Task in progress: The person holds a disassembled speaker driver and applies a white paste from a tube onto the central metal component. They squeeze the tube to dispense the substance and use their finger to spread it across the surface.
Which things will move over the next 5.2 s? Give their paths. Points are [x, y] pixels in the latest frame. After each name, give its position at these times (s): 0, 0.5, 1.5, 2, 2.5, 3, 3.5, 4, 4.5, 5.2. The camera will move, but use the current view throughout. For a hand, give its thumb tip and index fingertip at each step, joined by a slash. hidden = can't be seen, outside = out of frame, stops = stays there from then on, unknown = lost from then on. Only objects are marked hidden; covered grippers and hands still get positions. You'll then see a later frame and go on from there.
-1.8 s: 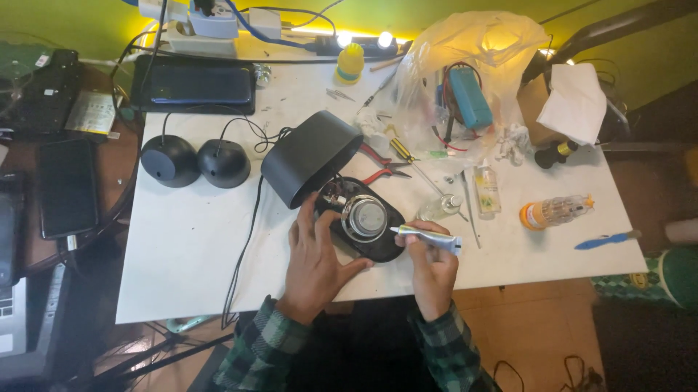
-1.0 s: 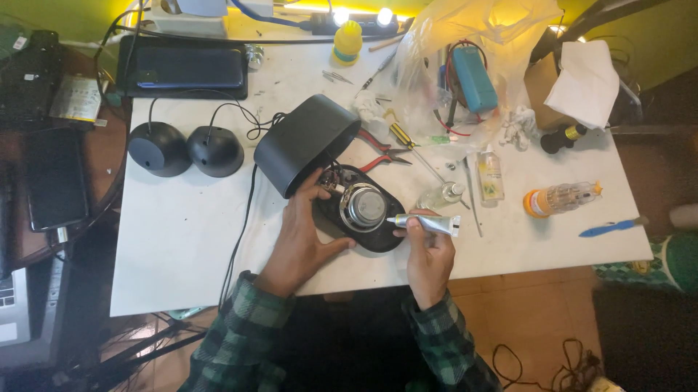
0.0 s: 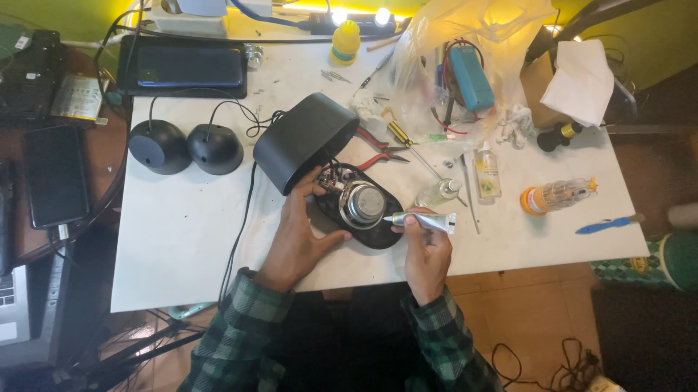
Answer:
silver and yellow paste tube: [423, 220] [423, 222] [421, 225] [417, 227] [421, 225] [417, 228] [412, 230] [410, 231] [406, 232] [423, 233]
right hand: [410, 217]/[407, 211] [408, 218]/[404, 213] [406, 219]/[401, 218] [405, 222]/[400, 221] [407, 221]/[403, 219] [401, 224]/[401, 222] [398, 224]/[395, 225] [394, 228]/[392, 227] [389, 229]/[388, 225] [405, 227]/[402, 226]

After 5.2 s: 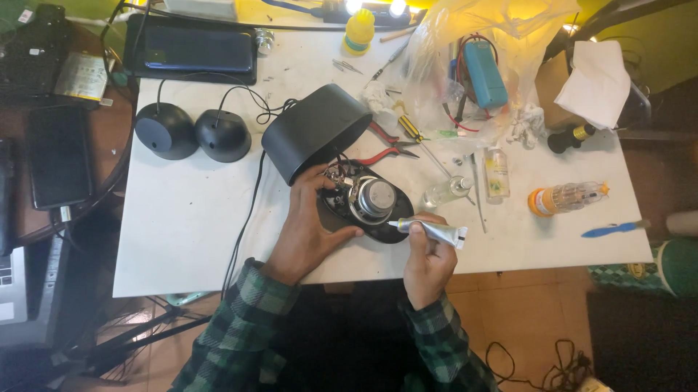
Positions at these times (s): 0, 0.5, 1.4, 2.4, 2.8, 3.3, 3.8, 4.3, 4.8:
silver and yellow paste tube: [432, 230] [424, 229] [418, 230] [406, 233] [403, 232] [401, 229] [412, 231] [423, 231] [426, 230]
right hand: [414, 223]/[411, 222] [406, 222]/[406, 221] [400, 225]/[399, 220] [384, 223]/[387, 217] [381, 221]/[384, 217] [379, 219]/[384, 214] [391, 222]/[393, 218] [400, 221]/[402, 219] [405, 222]/[406, 218]

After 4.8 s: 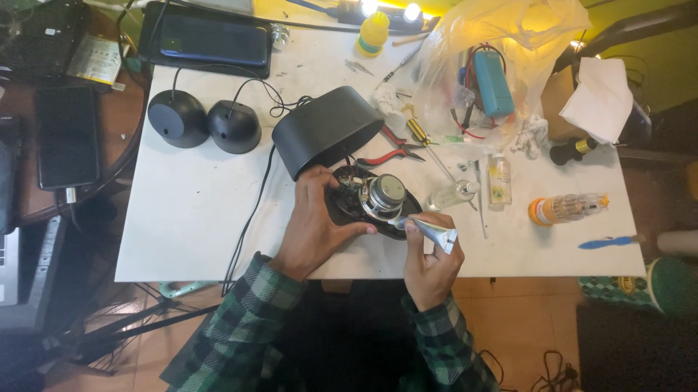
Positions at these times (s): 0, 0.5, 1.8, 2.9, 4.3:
silver and yellow paste tube: [432, 231] [434, 230] [406, 222] [399, 210] [439, 199]
left hand: [376, 234]/[336, 184] [375, 235]/[336, 185] [375, 235]/[339, 189] [374, 236]/[339, 190] [365, 230]/[336, 153]
right hand: [411, 221]/[412, 218] [415, 221]/[416, 219] [383, 213]/[391, 210] [376, 201]/[386, 199] [423, 194]/[422, 188]

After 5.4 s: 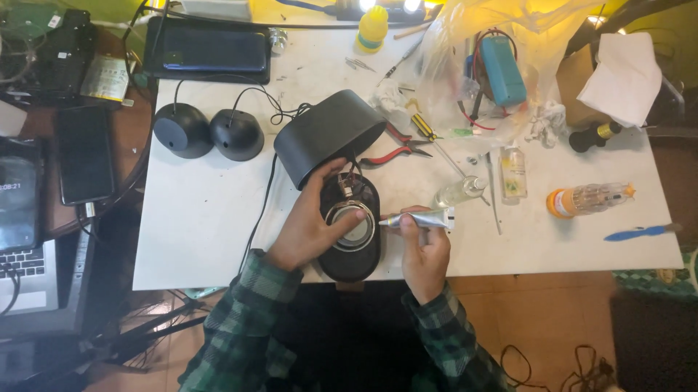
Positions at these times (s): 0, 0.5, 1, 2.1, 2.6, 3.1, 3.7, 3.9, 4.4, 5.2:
silver and yellow paste tube: [420, 219] [417, 221] [416, 219] [417, 218] [425, 218] [406, 226] [377, 223] [383, 216] stops
left hand: [366, 216]/[341, 160] [368, 216]/[341, 160] [367, 216]/[341, 159] [347, 198]/[339, 178] [365, 250]/[353, 206] [361, 282]/[339, 202] [352, 258]/[334, 207] [361, 251]/[338, 200] [365, 249]/[343, 199] [367, 249]/[343, 198]
right hand: [403, 217]/[403, 211] [400, 216]/[398, 216] [400, 213]/[394, 216] [400, 215]/[396, 214] [409, 215]/[408, 209] [390, 232]/[400, 208] [351, 248]/[372, 210] [358, 241]/[381, 200] [361, 236]/[379, 194] [361, 236]/[377, 194]

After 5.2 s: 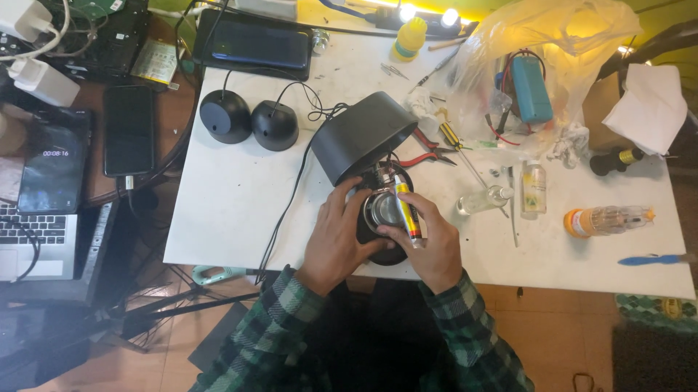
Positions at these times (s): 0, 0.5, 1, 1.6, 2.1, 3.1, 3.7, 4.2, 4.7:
black oval speaker panel with metal driver: [384, 212] [384, 213] [387, 212] [394, 206] stops
silver and yellow paste tube: [408, 210] [407, 212] [436, 214] [459, 246] [460, 233] [426, 208] [422, 209] [421, 210] [434, 211]
left hand: [389, 245]/[371, 194] [385, 249]/[370, 194] [382, 227]/[384, 189] [394, 202]/[396, 183] [400, 212]/[395, 181] [379, 217]/[375, 184] [383, 219]/[381, 184] [389, 226]/[379, 176] [414, 213]/[403, 179]
right hand: [384, 233]/[405, 193] [382, 233]/[405, 195] [400, 236]/[439, 196] [440, 237]/[448, 225] [454, 221]/[456, 212] [389, 223]/[419, 183] [393, 225]/[415, 190] [393, 225]/[416, 190] [402, 219]/[431, 181]

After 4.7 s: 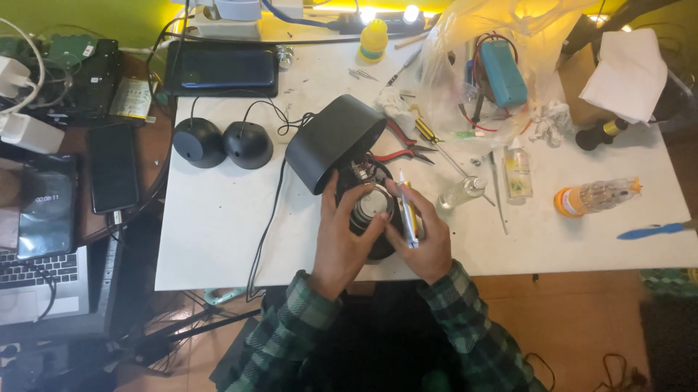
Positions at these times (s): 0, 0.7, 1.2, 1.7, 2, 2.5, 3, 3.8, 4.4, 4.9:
black oval speaker panel with metal driver: [369, 209] [368, 209] [363, 200] [357, 200] [355, 200] [354, 201] [354, 201] [356, 200] [349, 205] [357, 198]
silver and yellow paste tube: [408, 211] [436, 206] [440, 211] [432, 203] [429, 205] [426, 199] [426, 201] [426, 203] [426, 203] [412, 196]
left hand: [386, 215]/[372, 184] [387, 199]/[329, 165] [381, 203]/[343, 153] [377, 202]/[339, 153] [372, 203]/[345, 157] [370, 201]/[345, 158] [370, 199]/[344, 156] [368, 200]/[345, 158] [339, 178]/[340, 167] [356, 194]/[340, 161]
right hand: [378, 222]/[399, 182] [422, 203]/[423, 177] [429, 209]/[426, 184] [419, 205]/[421, 191] [413, 203]/[412, 193] [408, 196]/[408, 189] [410, 199]/[408, 192] [409, 200]/[410, 195] [411, 206]/[418, 188] [382, 200]/[405, 180]

